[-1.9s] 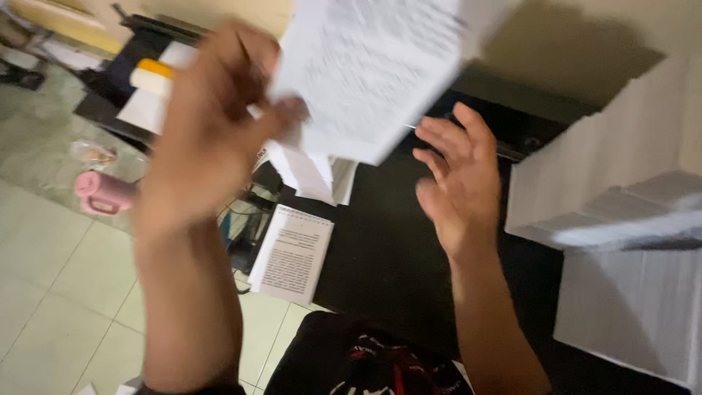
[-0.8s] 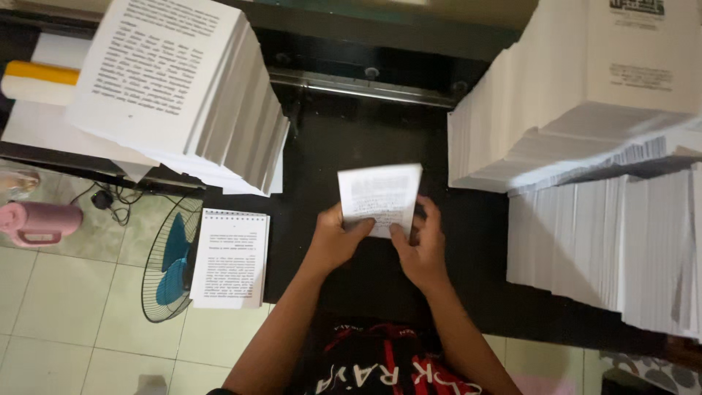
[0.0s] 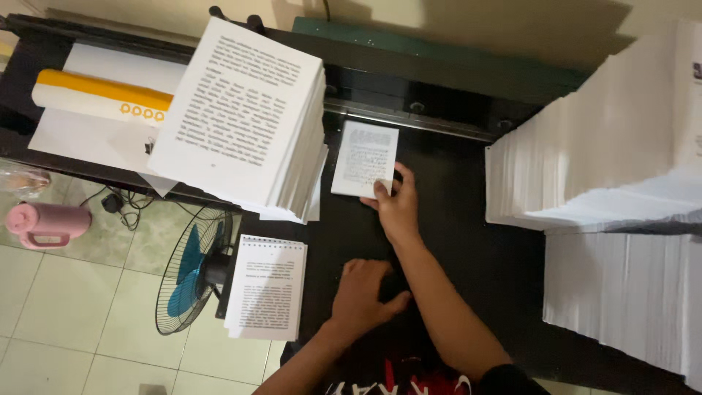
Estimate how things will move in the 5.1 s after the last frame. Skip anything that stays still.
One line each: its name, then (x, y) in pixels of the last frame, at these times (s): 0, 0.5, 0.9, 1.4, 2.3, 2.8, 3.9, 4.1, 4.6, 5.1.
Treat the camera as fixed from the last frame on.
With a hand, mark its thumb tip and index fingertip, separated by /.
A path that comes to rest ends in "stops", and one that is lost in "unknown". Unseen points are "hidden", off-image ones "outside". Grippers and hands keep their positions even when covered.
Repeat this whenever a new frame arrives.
bundle of printed pages: (365, 160) (368, 139) (370, 141) (367, 141) (271, 281) (268, 286) stops
bundle of printed pages: (238, 110) (238, 110) (238, 110) (238, 110) (238, 110) (238, 110) (251, 96) (245, 87) (434, 242) (431, 249)
left hand: (409, 302)/(392, 281) (405, 301)/(391, 278) (401, 299)/(390, 279) (404, 302)/(390, 282) (303, 309)/(261, 284) (144, 215)/(126, 193) (181, 112)/(173, 96) (160, 122)/(136, 109) (427, 264)/(424, 250) (426, 263)/(420, 258)
right hand: (378, 189)/(394, 172) (378, 162)/(393, 149) (374, 161)/(390, 150) (377, 164)/(393, 152) (401, 292)/(397, 276) (372, 260)/(369, 233) (298, 218)/(297, 175) (374, 198)/(394, 151) (437, 269)/(437, 260) (435, 266)/(438, 256)

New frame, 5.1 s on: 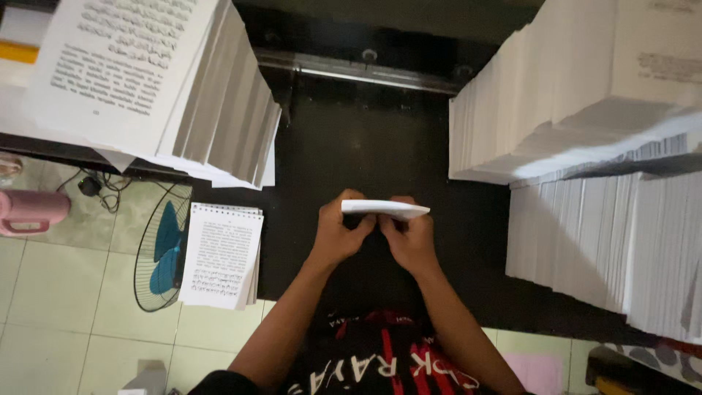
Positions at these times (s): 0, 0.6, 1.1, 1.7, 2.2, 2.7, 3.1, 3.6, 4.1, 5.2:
bundle of printed pages: (385, 208) (352, 168) (322, 112) (324, 101) (323, 101) (325, 104) (358, 185) (298, 255) (219, 250) (223, 263)
bundle of printed pages: (123, 60) (123, 60) (123, 60) (123, 60) (123, 60) (123, 60) (123, 60) (123, 60) (123, 60) (143, 41)
left hand: (374, 221)/(367, 215) (338, 195)/(332, 193) (363, 254)/(346, 229) (363, 257)/(350, 227) (365, 254)/(349, 225) (364, 256)/(348, 227) (327, 225)/(340, 215) (256, 324)/(301, 261) (260, 293)/(209, 266) (70, 78)/(47, 52)
right hand: (388, 224)/(390, 214) (370, 201)/(387, 170) (331, 140)/(348, 115) (326, 120)/(343, 97) (324, 120)/(340, 97) (330, 132)/(352, 107) (370, 222)/(398, 176) (326, 285)/(330, 238) (345, 239)/(346, 226) (177, 201)/(152, 143)

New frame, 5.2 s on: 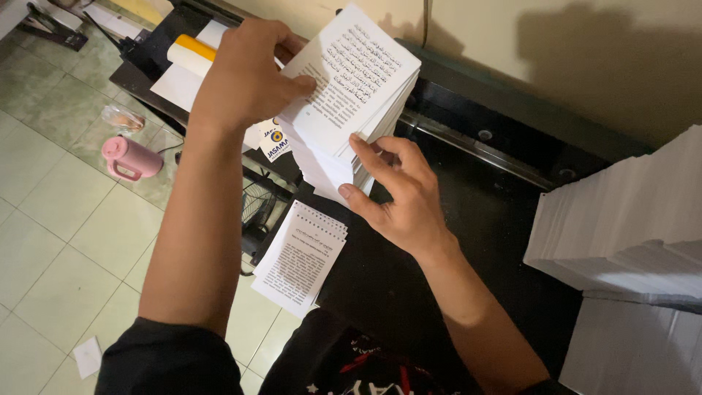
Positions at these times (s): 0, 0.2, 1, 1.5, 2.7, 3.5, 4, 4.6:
bundle of printed pages: (351, 79) (349, 73) (464, 260) (466, 264) (437, 194) (428, 160) (435, 161) (427, 157)
left hand: (307, 89)/(301, 70) (300, 83)/(294, 57) (451, 268)/(457, 257) (452, 272)/(452, 262) (406, 253)/(394, 242) (420, 297)/(411, 265) (415, 325)/(431, 280) (420, 328)/(435, 283)
right hand: (346, 193)/(355, 148) (354, 193)/(376, 139) (463, 285)/(475, 274) (470, 280)/(475, 277) (444, 224)/(467, 210) (427, 178)/(447, 169) stops

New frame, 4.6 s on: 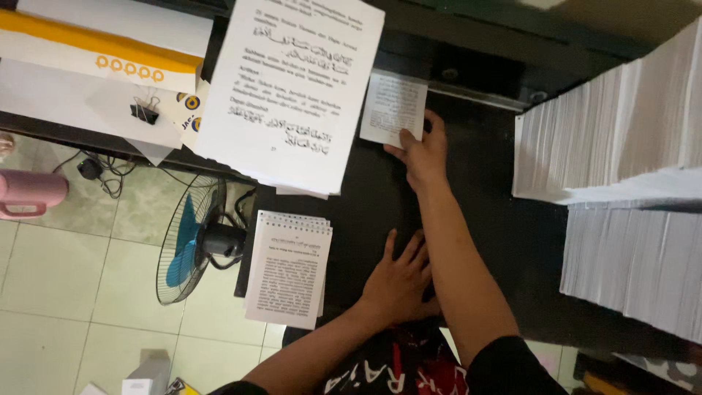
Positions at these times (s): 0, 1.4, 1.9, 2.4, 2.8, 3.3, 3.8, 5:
bundle of printed pages: (394, 110) (333, 282) (292, 276) stops
bundle of printed pages: (291, 82) (291, 82) (291, 82) (306, 76) (303, 72) (365, 99) (475, 230) (415, 147)
left hand: (447, 307)/(447, 256) (370, 345)/(329, 314) (256, 266)/(229, 245) (244, 86)/(255, 100) (247, 104)/(248, 112) (307, 226)/(274, 201) (478, 244)/(480, 230) (430, 249)/(411, 233)
right hand: (403, 138)/(423, 118) (435, 272)/(426, 253) (436, 273)/(430, 244) (370, 232)/(374, 185) (364, 221)/(364, 183) (476, 271)/(528, 166) (477, 244)/(478, 239) (437, 183)/(451, 159)

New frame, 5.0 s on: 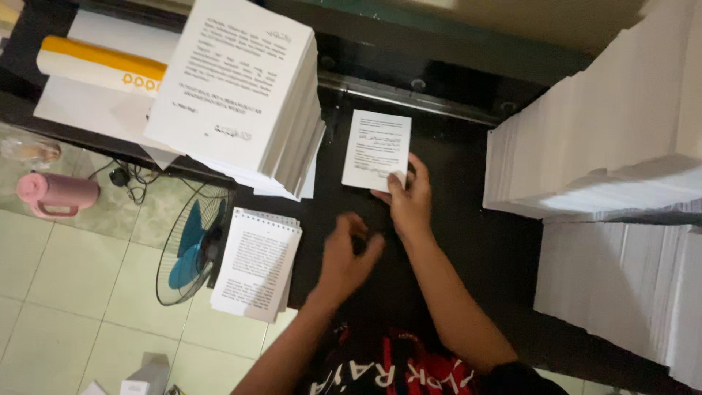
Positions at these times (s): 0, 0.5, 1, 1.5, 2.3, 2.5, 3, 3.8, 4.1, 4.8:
bundle of printed pages: (377, 150) (362, 124) (367, 125) (363, 126) (399, 185) (411, 214) (307, 273) (252, 268) stops
left hand: (380, 243)/(364, 229) (391, 272)/(378, 242) (393, 278)/(378, 242) (394, 281)/(379, 244) (384, 252)/(384, 241) (374, 239)/(392, 232) (263, 346)/(328, 249) (219, 261)/(176, 247) (84, 124)/(96, 95) (152, 107)/(160, 99)
right hand: (394, 183)/(411, 162) (374, 148)/(395, 133) (370, 148)/(388, 130) (371, 148)/(392, 131) (413, 222)/(441, 192) (429, 253)/(456, 221) (363, 297)/(371, 253) (379, 245)/(378, 240) (285, 226)/(292, 178) (247, 212)/(247, 172)

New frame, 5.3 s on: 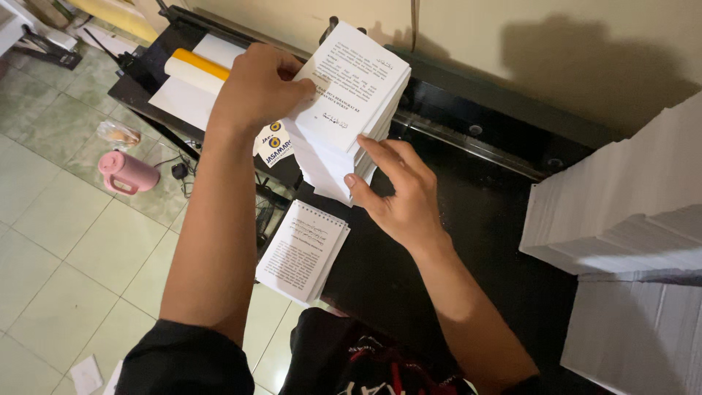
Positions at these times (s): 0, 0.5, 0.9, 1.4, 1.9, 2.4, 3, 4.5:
bundle of printed pages: (349, 87) (344, 83) (350, 71) (477, 243) (457, 259) (455, 271) (441, 230) (426, 162)
left hand: (304, 97)/(293, 106) (301, 94)/(295, 97) (306, 78)/(305, 68) (459, 248)/(465, 211) (453, 260)/(447, 253) (453, 268)/(443, 265) (433, 250)/(432, 238) (421, 273)/(413, 257)
right hand: (353, 183)/(363, 146) (354, 186)/(360, 145) (395, 168)/(417, 132) (472, 262)/(478, 249) (463, 270)/(464, 264) (462, 272)/(467, 268) (454, 272)/(483, 246) (423, 180)/(445, 167)

